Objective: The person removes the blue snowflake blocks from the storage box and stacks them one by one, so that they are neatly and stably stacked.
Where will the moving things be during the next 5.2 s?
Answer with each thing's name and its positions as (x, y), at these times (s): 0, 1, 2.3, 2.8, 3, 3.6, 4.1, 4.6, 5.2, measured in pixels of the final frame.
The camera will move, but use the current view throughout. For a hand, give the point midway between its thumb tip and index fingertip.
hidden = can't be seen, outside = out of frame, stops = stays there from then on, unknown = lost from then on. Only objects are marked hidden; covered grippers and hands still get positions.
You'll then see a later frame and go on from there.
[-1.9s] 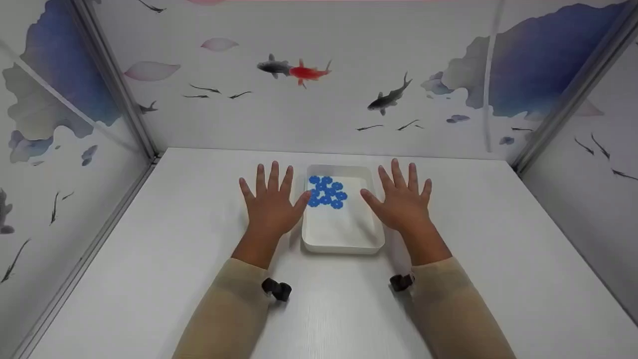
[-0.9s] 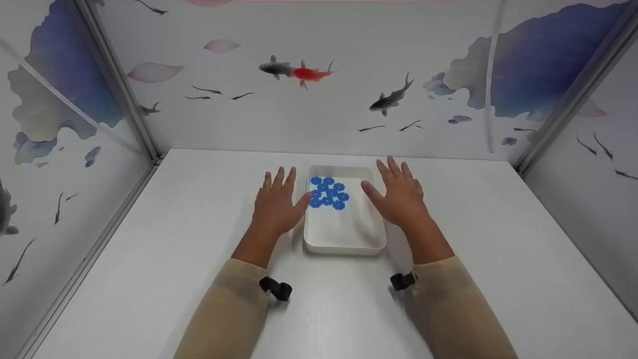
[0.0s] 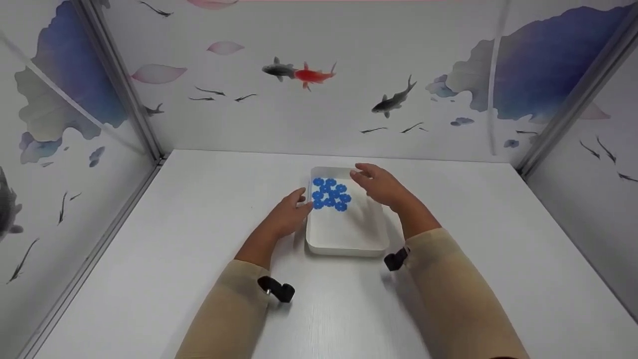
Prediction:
blue snowflake block: (345, 198) (345, 198) (345, 202) (346, 201) (345, 195) (360, 181) (391, 191) (398, 200) (400, 206)
left hand: (314, 196) (313, 206) stops
right hand: (358, 171) (350, 186) (351, 204) (351, 199) (350, 191) (367, 178) (396, 188) (405, 198) (409, 205)

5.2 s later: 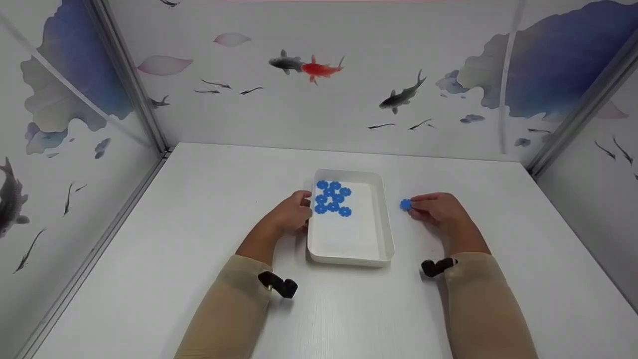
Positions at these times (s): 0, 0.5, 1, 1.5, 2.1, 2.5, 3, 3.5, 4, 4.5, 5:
right hand: (416, 203) (417, 204) (417, 202) (395, 189) (361, 187) (352, 185) (345, 201) (348, 210) (349, 212) (348, 211) (346, 202)

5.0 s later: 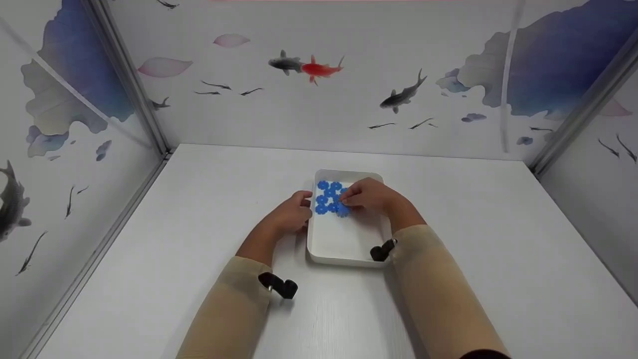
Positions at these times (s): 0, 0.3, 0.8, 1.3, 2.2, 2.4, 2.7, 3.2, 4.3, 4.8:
blue snowflake block: (343, 210) (339, 198) (376, 184) (404, 194) (408, 205) stops
right hand: (347, 203) (347, 192) (383, 181) (410, 190) (417, 203) (417, 203) (418, 203) (418, 204) (397, 186) (372, 175)

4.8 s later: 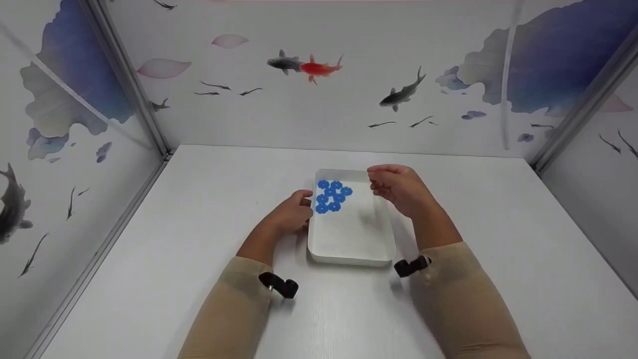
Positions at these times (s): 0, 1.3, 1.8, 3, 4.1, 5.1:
blue snowflake block: (347, 190) (347, 190) (347, 191) (349, 187) (370, 166) (411, 192)
right hand: (372, 173) (351, 180) (351, 188) (355, 182) (378, 165) (418, 190)

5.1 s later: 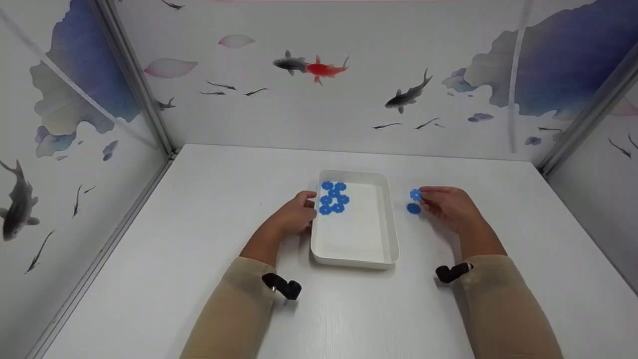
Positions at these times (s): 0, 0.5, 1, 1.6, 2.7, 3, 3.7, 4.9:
blue snowflake block: (416, 194) (415, 204) stops
right hand: (423, 192) (425, 201) (424, 204) (425, 205) (411, 194) (398, 190) (366, 179) (344, 178)

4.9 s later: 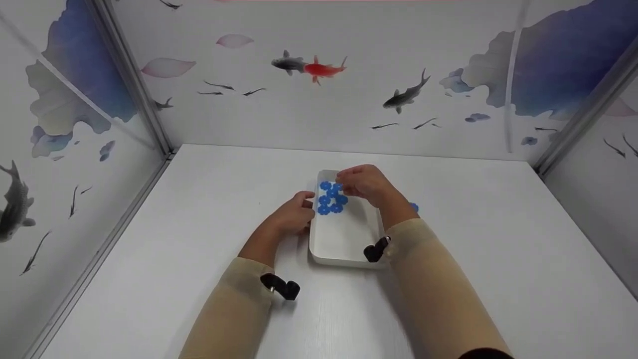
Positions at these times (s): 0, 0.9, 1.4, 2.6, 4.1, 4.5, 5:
blue snowflake block: (342, 199) (341, 199) (344, 198) (344, 172) (412, 189) (414, 199) (414, 204)
right hand: (342, 178) (346, 196) (347, 198) (352, 168) (419, 186) (423, 196) (422, 201)

